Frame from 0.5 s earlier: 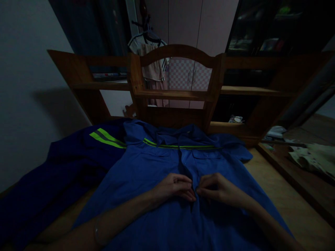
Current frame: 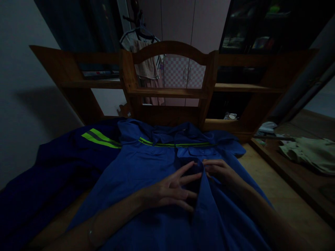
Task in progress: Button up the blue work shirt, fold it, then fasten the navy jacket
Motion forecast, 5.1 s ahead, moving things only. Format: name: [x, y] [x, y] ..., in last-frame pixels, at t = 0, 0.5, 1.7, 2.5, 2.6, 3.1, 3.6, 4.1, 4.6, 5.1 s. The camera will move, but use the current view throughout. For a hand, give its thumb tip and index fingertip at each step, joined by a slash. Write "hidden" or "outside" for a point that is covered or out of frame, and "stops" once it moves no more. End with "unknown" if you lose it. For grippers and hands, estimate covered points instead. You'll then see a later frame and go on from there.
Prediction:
blue work shirt: [184, 187] [182, 188] [181, 194] [180, 191] [179, 192] stops
right hand: [206, 168]/[198, 167] [199, 167]/[194, 164] [195, 173]/[193, 173] [192, 174]/[190, 174] [191, 175]/[190, 174] [189, 178]/[190, 174] [189, 182]/[189, 176] [190, 181]/[190, 180] [192, 182]/[192, 181] [191, 184]/[191, 181]

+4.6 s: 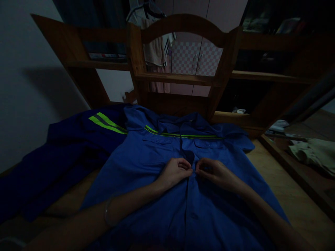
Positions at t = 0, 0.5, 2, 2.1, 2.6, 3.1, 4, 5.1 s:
right hand: [198, 172]/[198, 171] [197, 173]/[196, 171] [198, 174]/[198, 173] [198, 173]/[198, 174] [197, 170]/[198, 174] [198, 168]/[198, 171] [200, 163]/[199, 174] [201, 164]/[202, 181]

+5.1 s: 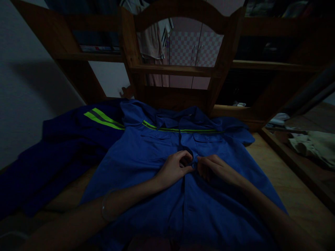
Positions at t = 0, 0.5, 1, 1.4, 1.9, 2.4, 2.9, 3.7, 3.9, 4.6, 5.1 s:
blue work shirt: [184, 180] [184, 177] [184, 179] [185, 173] [184, 153] [183, 151] [182, 154] [184, 157] stops
left hand: [195, 169]/[193, 163] [195, 158]/[189, 160] [129, 141]/[119, 137] [124, 120]/[122, 120] [142, 105]/[138, 100] [179, 144]/[180, 148] [180, 148]/[184, 148] [177, 144]/[180, 143] [181, 149]/[183, 149] [183, 158]/[185, 157] [186, 155]/[187, 154]
right hand: [200, 157]/[201, 175] [204, 149]/[203, 157] [244, 150]/[250, 149] [254, 142]/[252, 140] [234, 129]/[242, 116] [197, 161]/[189, 162] [193, 160]/[186, 160] [195, 156]/[194, 155] [198, 156]/[200, 157] [197, 150]/[192, 155] [194, 152]/[191, 151]

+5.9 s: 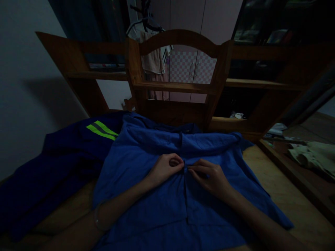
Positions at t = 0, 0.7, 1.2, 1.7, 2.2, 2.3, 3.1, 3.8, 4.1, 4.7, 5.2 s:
right hand: [193, 172]/[188, 170] [195, 166]/[189, 161] [192, 166]/[190, 164] [190, 167]/[190, 166] [190, 169]/[190, 168] [190, 171]/[189, 168] [191, 170]/[190, 166] [191, 167]/[190, 165] [191, 170]/[190, 167] stops

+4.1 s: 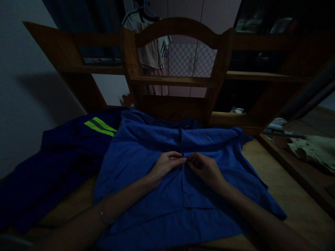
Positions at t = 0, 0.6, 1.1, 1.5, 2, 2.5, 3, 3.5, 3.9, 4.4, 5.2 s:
left hand: [186, 159]/[184, 157] [184, 161]/[180, 161] [186, 161]/[182, 156] [186, 160]/[181, 156] [186, 160]/[181, 155] [187, 161]/[182, 154] [186, 159]/[183, 154] [186, 158]/[184, 156] [179, 150]/[177, 150] stops
right hand: [191, 164]/[189, 161] [189, 163]/[188, 161] [189, 164]/[188, 161] [189, 164]/[189, 160] [189, 163]/[190, 159] [191, 163]/[190, 159] [192, 163]/[189, 158] [192, 163]/[188, 155] [193, 189]/[188, 189] [185, 186]/[183, 189] [184, 182]/[183, 177]

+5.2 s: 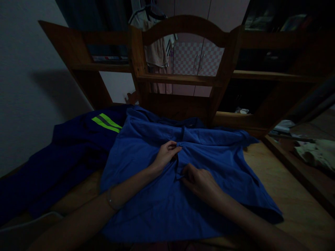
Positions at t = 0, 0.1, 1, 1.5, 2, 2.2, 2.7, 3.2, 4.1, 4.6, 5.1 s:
left hand: [182, 147]/[180, 147] [182, 147]/[180, 147] [182, 148]/[180, 147] [192, 168]/[189, 173] [195, 179]/[195, 174] [192, 175]/[193, 172] [187, 166]/[188, 164] [188, 164]/[189, 164] [189, 163]/[190, 164] [192, 163]/[188, 164] [189, 166]/[187, 161]
right hand: [186, 179]/[186, 174] [187, 180]/[186, 175] [188, 168]/[196, 174] [210, 151]/[204, 153] unknown

